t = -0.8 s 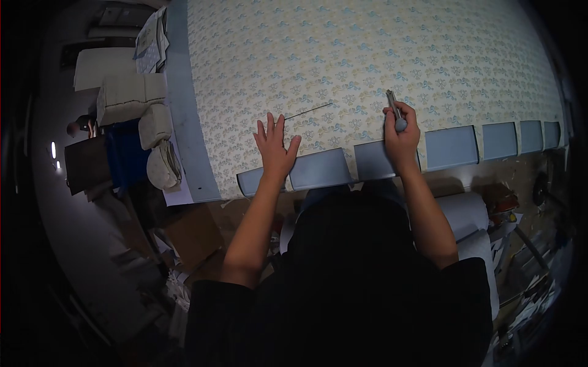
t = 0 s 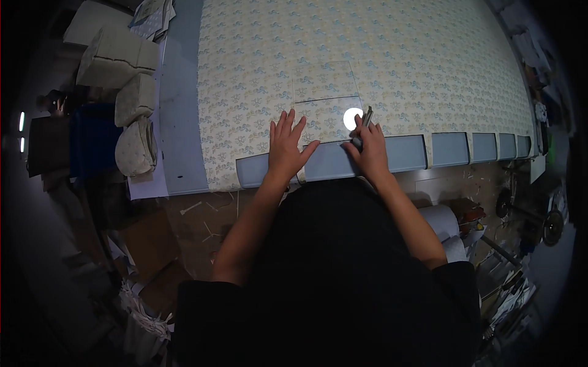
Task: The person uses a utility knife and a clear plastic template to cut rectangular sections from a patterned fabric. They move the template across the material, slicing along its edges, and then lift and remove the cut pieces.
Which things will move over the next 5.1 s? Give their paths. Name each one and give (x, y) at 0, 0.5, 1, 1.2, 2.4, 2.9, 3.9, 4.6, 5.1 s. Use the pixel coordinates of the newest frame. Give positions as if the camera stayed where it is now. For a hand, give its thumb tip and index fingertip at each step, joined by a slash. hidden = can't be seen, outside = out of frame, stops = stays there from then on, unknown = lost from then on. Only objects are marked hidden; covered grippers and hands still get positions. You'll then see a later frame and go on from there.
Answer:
grey utility knife: (364, 126) (366, 128) (366, 127) (367, 127) (366, 126) (366, 126) (367, 126) (374, 131) (388, 150)
right hand: (348, 144)/(355, 120) (348, 141)/(356, 120) (349, 141)/(357, 120) (348, 141)/(356, 122) (348, 141)/(356, 123) (349, 140)/(357, 118) (349, 141)/(358, 117) (353, 139)/(363, 124) (379, 143)/(384, 139)

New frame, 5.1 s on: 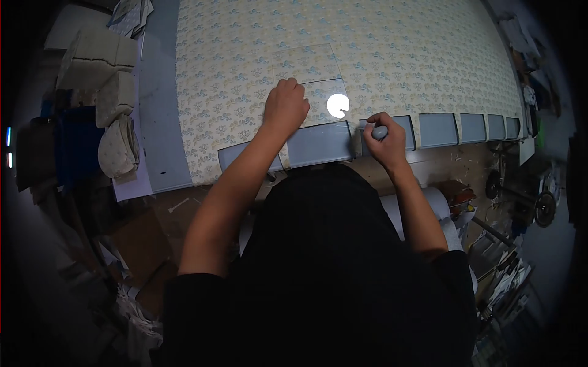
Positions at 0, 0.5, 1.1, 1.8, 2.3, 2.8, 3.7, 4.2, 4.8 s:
grey utility knife: (375, 131) (356, 118) (354, 119) (355, 118) (357, 111) (355, 110) (359, 117) (356, 115) (354, 95)
left hand: (307, 107)/(300, 98) (328, 114)/(319, 73) (330, 112)/(320, 69) (330, 113)/(321, 67) (329, 113)/(321, 70) (328, 113)/(321, 68) (335, 103)/(316, 59) stops
right hand: (364, 125)/(370, 121) (355, 122)/(361, 116) (351, 122)/(358, 116) (353, 121)/(358, 117) (364, 110)/(365, 108) (359, 110)/(360, 107) (354, 118)/(363, 118) (351, 115)/(361, 114) (351, 95)/(360, 92)

